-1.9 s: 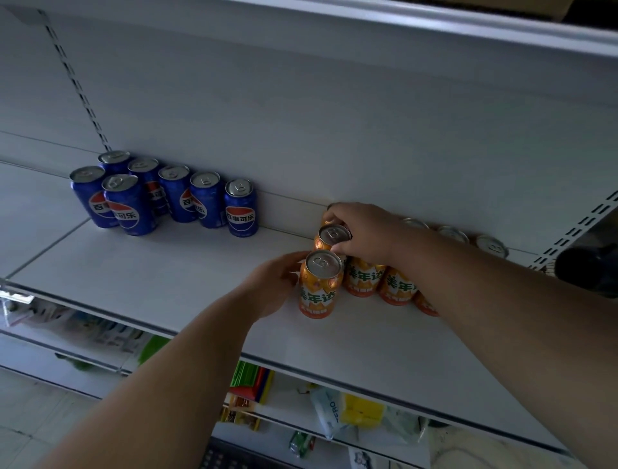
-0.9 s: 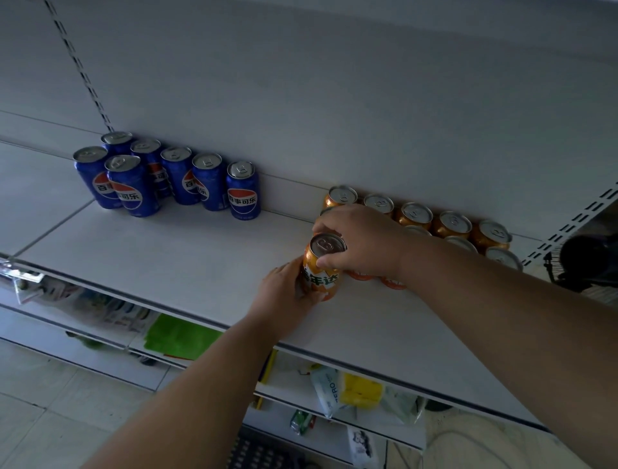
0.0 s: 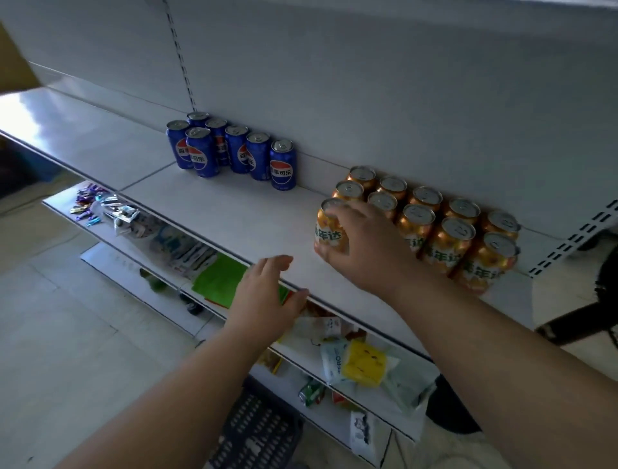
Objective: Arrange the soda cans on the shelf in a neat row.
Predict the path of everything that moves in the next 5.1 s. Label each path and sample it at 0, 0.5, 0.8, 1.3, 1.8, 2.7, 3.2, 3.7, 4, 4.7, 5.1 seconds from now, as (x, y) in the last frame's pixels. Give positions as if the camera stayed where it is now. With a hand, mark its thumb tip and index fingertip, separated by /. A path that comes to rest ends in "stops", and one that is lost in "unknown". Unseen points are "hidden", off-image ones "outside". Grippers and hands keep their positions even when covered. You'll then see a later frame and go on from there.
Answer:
blue Pepsi can: (180, 144) (180, 144) (180, 144) (180, 144) (180, 144) (157, 134) (145, 124) (128, 111) (119, 104) stops
blue Pepsi can: (198, 121) (198, 121) (198, 121) (198, 121) (198, 121) (198, 121) (198, 121) (198, 121) (198, 119) (199, 122) (180, 101)
left hand: (307, 285)/(291, 253) (217, 289)/(209, 255) (140, 276)/(149, 242) (131, 222)/(142, 197) (142, 149)/(155, 137) (165, 139)/(174, 129) (169, 134)/(181, 126) (172, 128)/(182, 121) (185, 119)/(195, 114) (188, 120)/(207, 116) (172, 96)/(188, 85)
right hand: (316, 243)/(328, 206) (226, 244)/(251, 210) (147, 218)/(185, 190) (120, 179)/(152, 156) (147, 157)/(175, 152) (160, 156)/(176, 154) (164, 149)/(175, 147) (167, 142)/(173, 139) (169, 114)/(178, 112) (181, 119)/(181, 122) (165, 110)/(180, 107)

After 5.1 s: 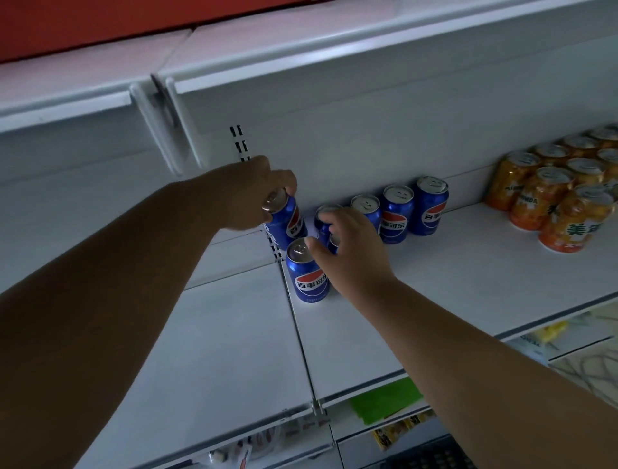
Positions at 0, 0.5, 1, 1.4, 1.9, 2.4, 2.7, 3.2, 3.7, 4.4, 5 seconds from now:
blue Pepsi can: (285, 219) (284, 203) (289, 207) (284, 202) (295, 229) (298, 231) (297, 230) (305, 227) stops
left hand: (269, 218)/(290, 189) (275, 202)/(280, 163) (281, 192)/(288, 161) (282, 183)/(283, 155) (297, 219)/(288, 213) (299, 227)/(288, 229) (300, 218)/(290, 218) (309, 266)/(305, 241) (305, 265)/(296, 248) (356, 235)/(341, 227) (349, 253)/(353, 223)
right hand: (309, 238)/(322, 220) (276, 235)/(299, 200) (283, 238)/(307, 205) (296, 237)/(313, 207) (316, 260)/(324, 235) (320, 278)/(323, 257) (321, 289)/(324, 269) (311, 281)/(325, 273) (314, 285)/(323, 279) (343, 277)/(360, 256) (343, 277)/(358, 256)

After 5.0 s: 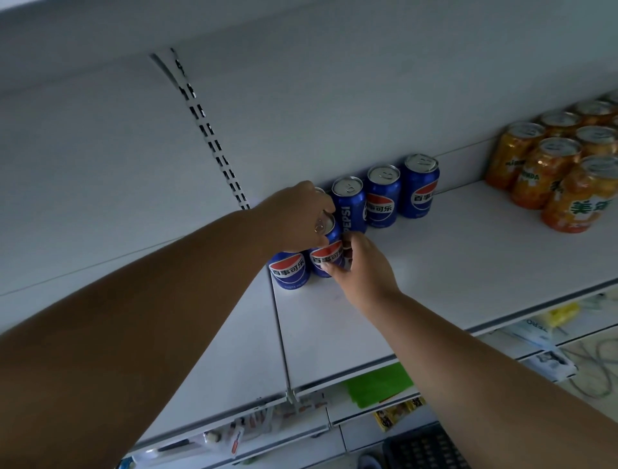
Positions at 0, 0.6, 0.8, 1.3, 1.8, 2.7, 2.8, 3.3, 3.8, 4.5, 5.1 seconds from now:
blue Pepsi can: (350, 203) (350, 203) (350, 203) (351, 209) (353, 213) (351, 212) (352, 211) (350, 212) (352, 221) stops
blue Pepsi can: (382, 196) (382, 196) (382, 196) (382, 196) (382, 196) (382, 196) (382, 196) (382, 196) (388, 201) (384, 200) (383, 209)
left hand: (327, 239)/(333, 207) (307, 200)/(326, 187) (309, 200)/(324, 188) (356, 188)/(347, 176) (360, 201)/(351, 188) (353, 195)/(361, 172) (351, 196)/(360, 173) (348, 196)/(344, 189) (394, 196)/(390, 168) (396, 183)/(369, 170) (437, 166)/(413, 153)
right hand: (324, 264)/(341, 242) (354, 189)/(327, 212) (354, 187)/(327, 211) (367, 218)/(359, 220) (353, 229)/(366, 214) (357, 227)/(368, 221) (364, 225)/(367, 223) (369, 231)/(362, 237) (383, 225)/(389, 215) (384, 215)/(394, 207) (415, 209)/(425, 197)

